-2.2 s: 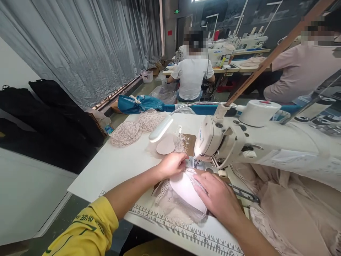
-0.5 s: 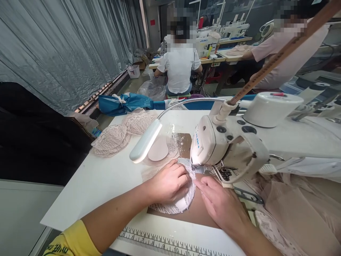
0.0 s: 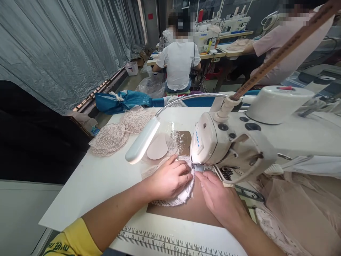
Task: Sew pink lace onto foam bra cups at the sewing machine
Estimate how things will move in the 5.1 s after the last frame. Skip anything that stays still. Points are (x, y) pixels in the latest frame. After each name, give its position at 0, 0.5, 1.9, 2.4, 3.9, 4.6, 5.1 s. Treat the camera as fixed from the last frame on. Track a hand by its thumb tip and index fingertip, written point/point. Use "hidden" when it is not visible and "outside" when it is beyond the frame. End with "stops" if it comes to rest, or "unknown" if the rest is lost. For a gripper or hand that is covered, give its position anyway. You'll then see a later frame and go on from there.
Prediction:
foam bra cup with pink lace: (175, 185) (174, 185) (176, 172) (175, 170) stops
left hand: (189, 182)/(194, 177) (189, 183)/(195, 177) (187, 174)/(193, 169) (182, 185)/(186, 177) (184, 184)/(194, 177) (190, 185)/(194, 175) (185, 188)/(191, 181)
right hand: (207, 182)/(194, 171) (205, 182)/(193, 174) (204, 181)/(193, 172) (206, 186)/(192, 178) (202, 189)/(190, 183) (204, 186)/(192, 178) (203, 194)/(191, 190)

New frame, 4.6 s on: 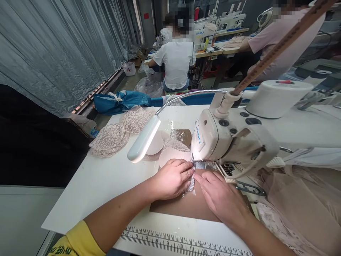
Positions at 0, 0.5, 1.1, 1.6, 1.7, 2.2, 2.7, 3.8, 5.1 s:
foam bra cup with pink lace: (176, 166) (177, 166) (177, 164) (177, 164) (177, 163) (176, 163) (176, 159) (175, 176) (173, 173)
oval foam pad on sheer mesh: (155, 144) (155, 144) (155, 144) (155, 144) (155, 144) (155, 144) (155, 144) (132, 161) (131, 162)
left hand: (192, 182)/(196, 172) (187, 185)/(193, 179) (190, 187)/(193, 184) (189, 187)/(193, 183) (189, 187)/(192, 184) (191, 179)/(194, 173) (190, 177)/(195, 171) (188, 184)/(185, 174) (192, 180)/(194, 172)
right hand: (206, 183)/(194, 175) (205, 191)/(193, 188) (207, 194)/(193, 192) (208, 190)/(194, 185) (208, 190)/(194, 185) (206, 190)/(196, 190) (209, 182)/(195, 175) (209, 182)/(199, 173) (204, 192)/(198, 192)

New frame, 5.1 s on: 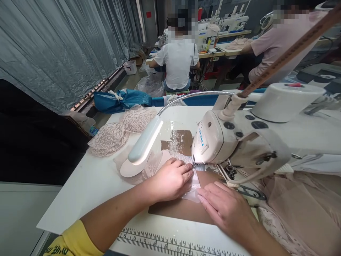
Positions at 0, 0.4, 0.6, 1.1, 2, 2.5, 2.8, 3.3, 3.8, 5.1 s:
foam bra cup with pink lace: (173, 174) (173, 170) (173, 169) (170, 160) (186, 209) (180, 203) (177, 223) (175, 231) (178, 231) (188, 242)
dark metal thread snips: (250, 193) (250, 193) (250, 193) (250, 193) (229, 185) (216, 190) (205, 195) (195, 203) (193, 196) (198, 205)
left hand: (192, 182)/(194, 174) (189, 177)/(193, 172) (187, 181)/(194, 174) (182, 170)/(190, 163) (187, 212)/(193, 187) (181, 183)/(178, 176) (184, 200)/(186, 192) (187, 208)/(179, 208) (191, 209)/(189, 206) (188, 211)/(181, 198)
right hand: (204, 194)/(198, 194) (203, 192)/(197, 187) (204, 192)/(196, 187) (199, 184)/(193, 175) (249, 196)/(231, 187) unknown

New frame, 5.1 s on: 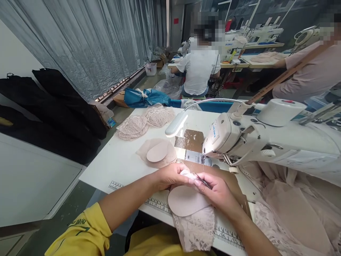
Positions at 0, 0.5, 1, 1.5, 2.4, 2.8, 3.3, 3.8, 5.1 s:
foam bra cup with pink lace: (192, 206) (190, 203) (190, 203) (189, 196) (191, 197) (192, 197) (192, 197) (192, 198) (189, 196)
dark metal thread snips: (204, 182) (212, 174) (210, 182) (212, 181) (203, 180) (203, 179) (198, 175) (196, 175) (202, 179)
left hand: (195, 184)/(190, 178) (196, 178)/(191, 181) (195, 182)/(194, 179) (192, 171)/(188, 173) stops
right hand: (195, 180)/(193, 185) (204, 174)/(200, 170) (199, 179)/(196, 173) (202, 176)/(200, 171) (200, 183)/(196, 169) (200, 182)/(198, 167) (202, 181)/(199, 169) (203, 182)/(198, 171) (201, 182)/(199, 168)

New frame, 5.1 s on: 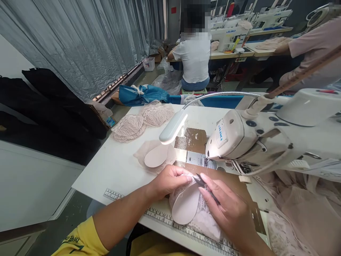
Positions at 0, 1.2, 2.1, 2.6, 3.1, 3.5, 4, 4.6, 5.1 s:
foam bra cup with pink lace: (191, 208) (194, 212) (196, 215) (196, 206) (195, 197) (195, 196) (191, 186) (189, 181) (189, 180)
dark metal thread snips: (206, 187) (210, 189) (212, 187) (223, 183) (253, 189) stops
oval foam pad on sheer mesh: (156, 156) (156, 156) (156, 156) (156, 156) (175, 139) (173, 137) stops
left hand: (194, 177)/(195, 185) (199, 183)/(196, 188) (192, 176)/(189, 178) (190, 172)/(188, 167) (198, 168)/(194, 165) (199, 174)/(198, 170) (197, 175)/(205, 163) (196, 171)/(204, 164) (204, 185)/(208, 168)
right hand: (205, 190)/(202, 174) (202, 186)/(199, 185) (203, 183)/(206, 194) (225, 183)/(220, 181) (221, 184)/(205, 177) (222, 185)/(205, 173) (225, 181)/(209, 171) stops

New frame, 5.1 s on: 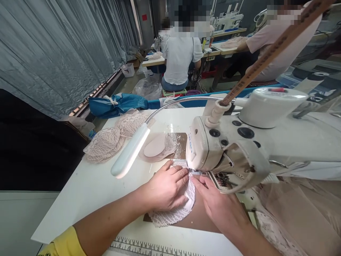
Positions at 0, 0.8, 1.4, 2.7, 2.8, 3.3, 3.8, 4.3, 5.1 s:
foam bra cup with pink lace: (174, 195) (171, 188) (171, 188) (172, 180) (172, 181) (171, 177) (168, 228) (172, 238) (177, 236)
dark metal thread snips: (240, 190) (240, 190) (240, 190) (240, 190) (240, 190) (222, 181) (208, 174) (202, 194) (202, 197)
left hand: (189, 198)/(192, 177) (181, 190)/(192, 181) (182, 186)/(193, 177) (181, 181)/(192, 176) (180, 180)/(191, 175) (177, 176)/(187, 167) (158, 201)/(163, 188) (173, 199)/(172, 189) (186, 211)/(181, 206)
right hand: (209, 188)/(192, 178) (209, 190)/(191, 179) (208, 187)/(191, 177) (208, 187)/(192, 174) (208, 186)/(192, 174) (214, 182)/(208, 178) (227, 188)/(215, 183) (203, 198)/(197, 200) (195, 200)/(188, 192)

